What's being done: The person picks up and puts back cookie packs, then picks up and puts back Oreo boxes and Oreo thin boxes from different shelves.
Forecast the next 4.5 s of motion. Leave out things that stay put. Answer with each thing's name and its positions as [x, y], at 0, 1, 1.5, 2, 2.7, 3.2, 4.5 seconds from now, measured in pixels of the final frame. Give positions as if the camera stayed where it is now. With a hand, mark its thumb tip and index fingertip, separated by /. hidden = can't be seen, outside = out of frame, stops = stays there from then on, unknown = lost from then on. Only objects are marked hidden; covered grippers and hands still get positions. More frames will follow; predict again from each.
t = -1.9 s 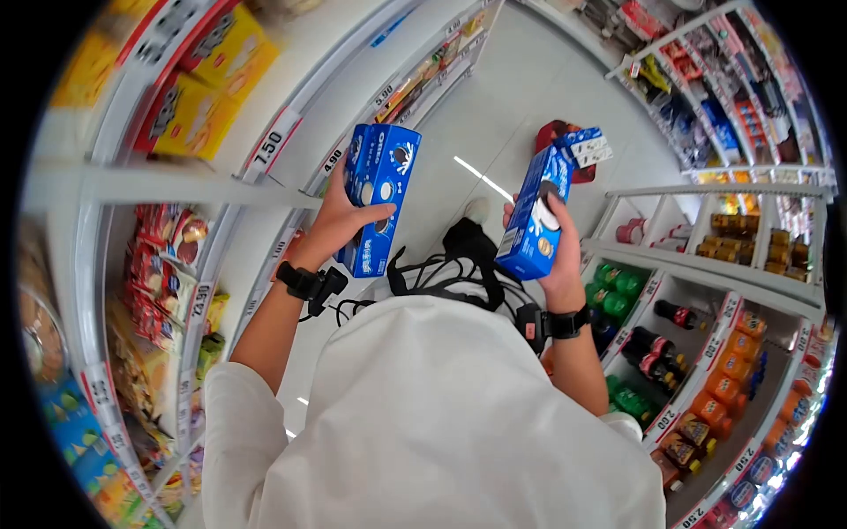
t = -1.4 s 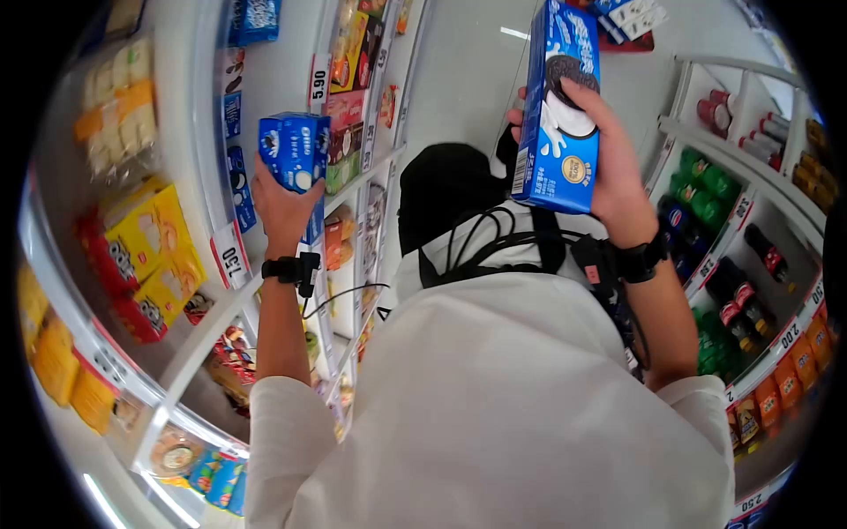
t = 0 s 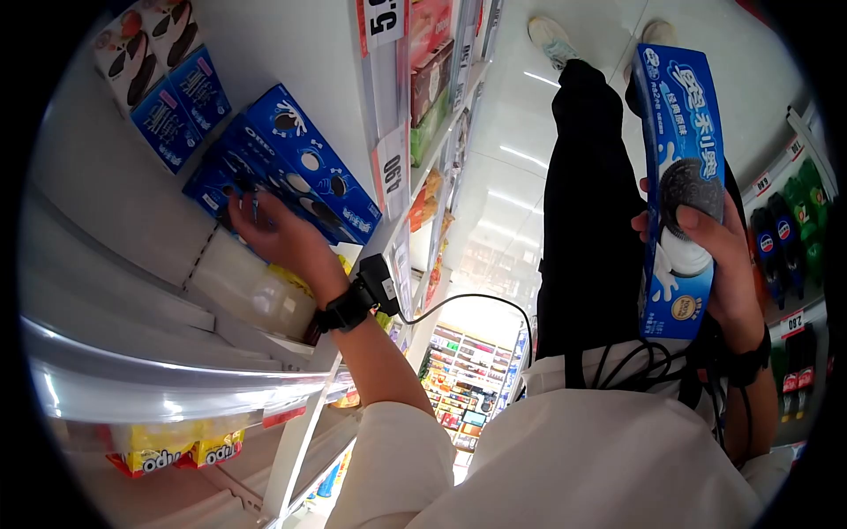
blue Oreo box: [312, 161] [312, 161] [312, 161] [312, 161] [306, 150] [286, 151] [278, 168]
blue Oreo box: [265, 183] [251, 215] [278, 204] [275, 202] [275, 202] [256, 196] [254, 206]
blue Oreo box: [682, 194] [696, 191] [690, 183] [664, 189] [622, 182] [633, 167] [634, 174]
left hand: [267, 184]/[234, 191] [251, 239]/[220, 231] [278, 227]/[240, 224] [489, 255]/[455, 221] [256, 270]/[321, 163] [259, 240]/[317, 168] [247, 227]/[287, 185]
right hand: [685, 204]/[662, 165] [695, 201]/[671, 162] [688, 195]/[667, 157] [666, 237]/[643, 152] [647, 247]/[636, 144] [657, 226]/[646, 134] [650, 231]/[643, 138]

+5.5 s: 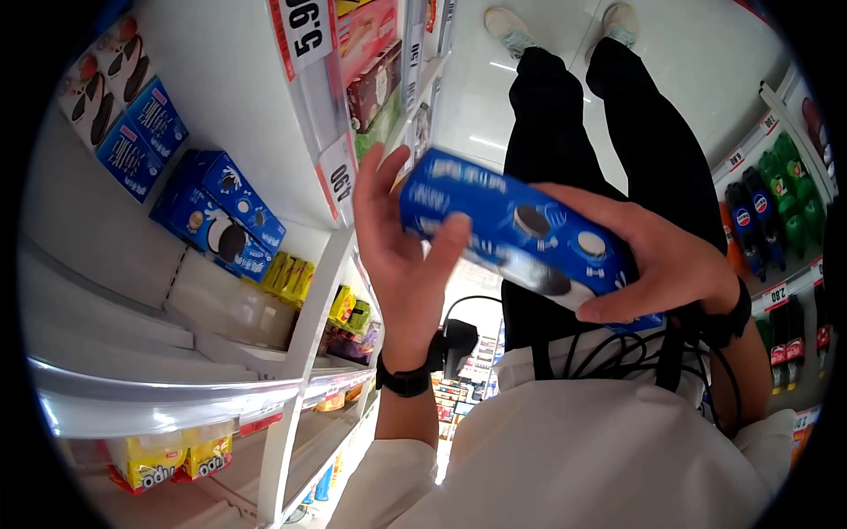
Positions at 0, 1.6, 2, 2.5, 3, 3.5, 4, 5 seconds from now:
blue Oreo box: [527, 241] [251, 221] [244, 208] [235, 202] stops
left hand: [447, 206]/[375, 148] [295, 224]/[252, 209] [248, 209]/[225, 215] [593, 269]/[523, 215] unknown
right hand: [587, 316]/[538, 183] [622, 209]/[591, 154] [675, 205]/[646, 150] [760, 93]/[749, 79] unknown

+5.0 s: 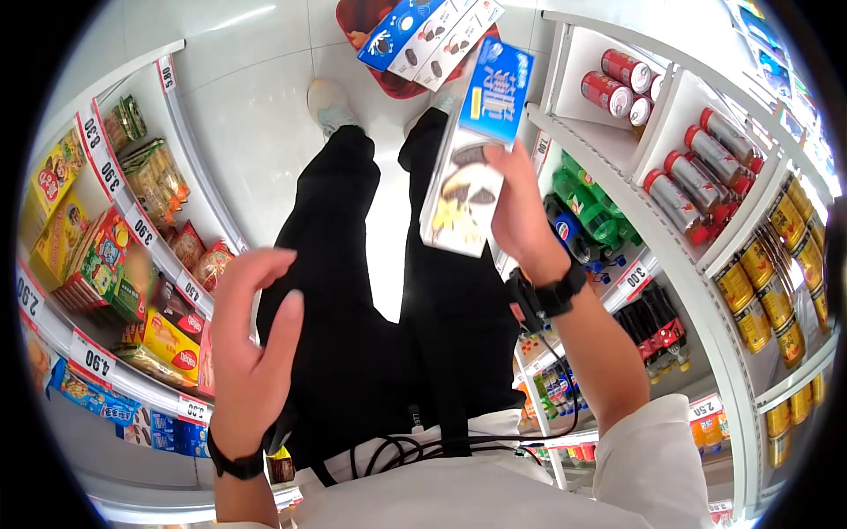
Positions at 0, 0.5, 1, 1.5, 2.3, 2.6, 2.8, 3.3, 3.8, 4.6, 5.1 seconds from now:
blue and white Oreo Thins box: [476, 148] [437, 275] [445, 340] [402, 380] [319, 433] [286, 446] [265, 461] [302, 479] outside outside outside
blue and white Oreo Thins box: [441, 172] [398, 278] [395, 339] [374, 376] [310, 403] [268, 420] [238, 443] [304, 466] [311, 519] [322, 528] [331, 522]
left hand: [292, 295]/[284, 256] [379, 272]/[369, 229] [377, 328]/[366, 292] [344, 376]/[328, 350] [299, 441]/[286, 417] [277, 466]/[261, 443] [271, 483]/[248, 466] [290, 492]/[277, 481] outside outside outside
right hand: [485, 146]/[483, 122] [467, 298]/[430, 237] [467, 364]/[434, 327] [410, 407]/[391, 372] [340, 453]/[303, 426] [315, 463]/[271, 447] [293, 476]/[253, 473] [335, 509]/[307, 489] outside outside outside

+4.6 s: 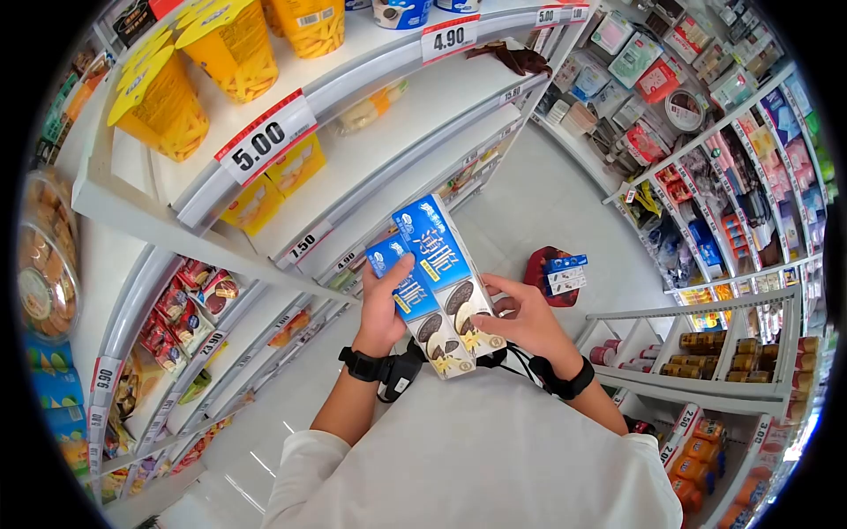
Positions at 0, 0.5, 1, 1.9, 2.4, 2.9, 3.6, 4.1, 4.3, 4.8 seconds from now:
blue and white Oreo Thins box: [450, 274] [429, 317] [416, 308] [460, 211] [405, 175] [377, 166] [357, 162] [358, 156] [358, 155] [365, 153]
blue and white Oreo Thins box: [416, 307] [395, 334] [383, 323] [404, 221] [412, 189] [383, 180] [362, 177] [363, 171] [362, 169] [368, 166]
left hand: [403, 253]/[405, 239] [371, 277]/[363, 258] [351, 271]/[343, 257] [450, 195]/[458, 204] [399, 170]/[396, 173] [373, 165]/[373, 168] [352, 161]/[353, 189] [352, 157]/[355, 182] [351, 154]/[354, 178] [357, 153]/[362, 170]
right hand: [476, 320]/[477, 278] [446, 362]/[444, 312] [413, 353]/[421, 309] [518, 222]/[518, 202] [558, 292]/[554, 297] [540, 337]/[535, 342] [540, 335]/[533, 341] [538, 336]/[532, 340] [538, 338]/[531, 342] [535, 344]/[530, 348]

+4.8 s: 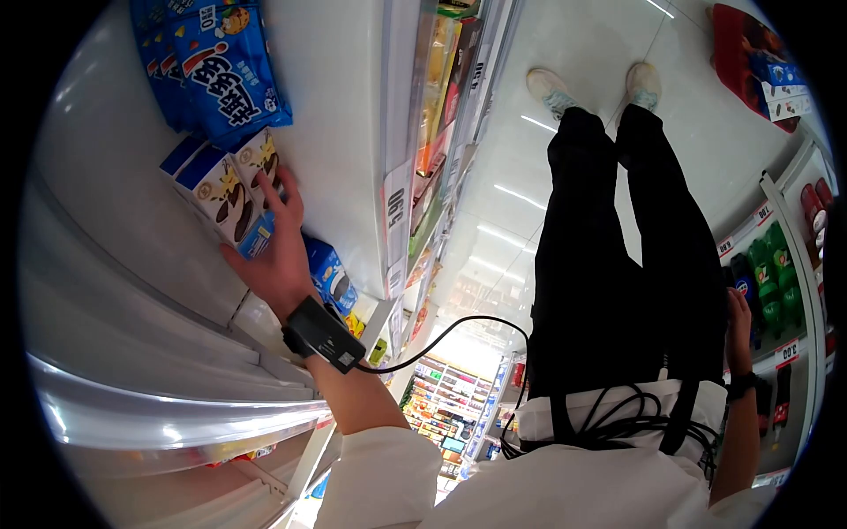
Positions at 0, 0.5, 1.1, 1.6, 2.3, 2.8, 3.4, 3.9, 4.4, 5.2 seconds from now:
blue and white Oreo Thins box: [228, 201] [236, 231] stops
blue and white Oreo Thins box: [263, 169] [263, 207] stops
blue Oreo box: [781, 74] [781, 74] hidden [768, 76] [725, 65] [720, 66] [713, 65] [701, 65] [667, 109] [609, 234]
blue Oreo box: hidden hidden hidden hidden hidden hidden hidden hidden [754, 92] [633, 289]
left hand: [223, 230]/[268, 183] [653, 303]/[653, 250] [753, 97]/[747, 95] [756, 63]/[751, 70] [737, 55]/[725, 56] [731, 65]/[721, 60] [725, 63]/[714, 59] [713, 64]/[700, 60] [674, 112]/[667, 87] [641, 276]/[610, 212]
right hand: [732, 292]/[725, 285] [784, 244]/[777, 242] unknown

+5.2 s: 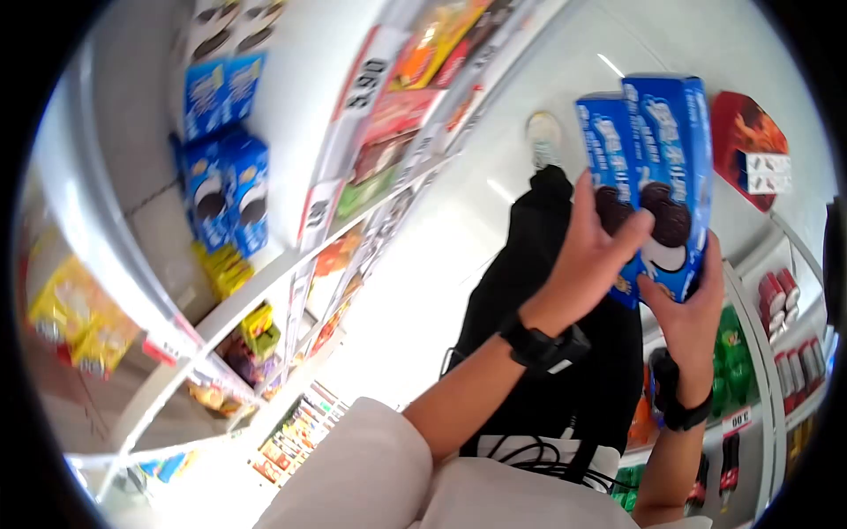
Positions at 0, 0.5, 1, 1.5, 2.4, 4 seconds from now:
blue Oreo box: [609, 196] [502, 270] [376, 223] [398, 333] [398, 350] [262, 229]
blue Oreo box: [668, 189] [462, 274] [301, 322] [259, 296] [227, 239] [225, 229]
left hand: [656, 220]/[618, 159] [542, 280]/[467, 196] [382, 294]/[407, 270] [377, 328]/[407, 312] [370, 348]/[408, 335] [371, 318]/[386, 295]
right hand: [652, 277]/[684, 224] [545, 322]/[578, 260] [429, 380]/[427, 333] [349, 283]/[331, 241] [237, 195]/[207, 169] [283, 218]/[270, 183]

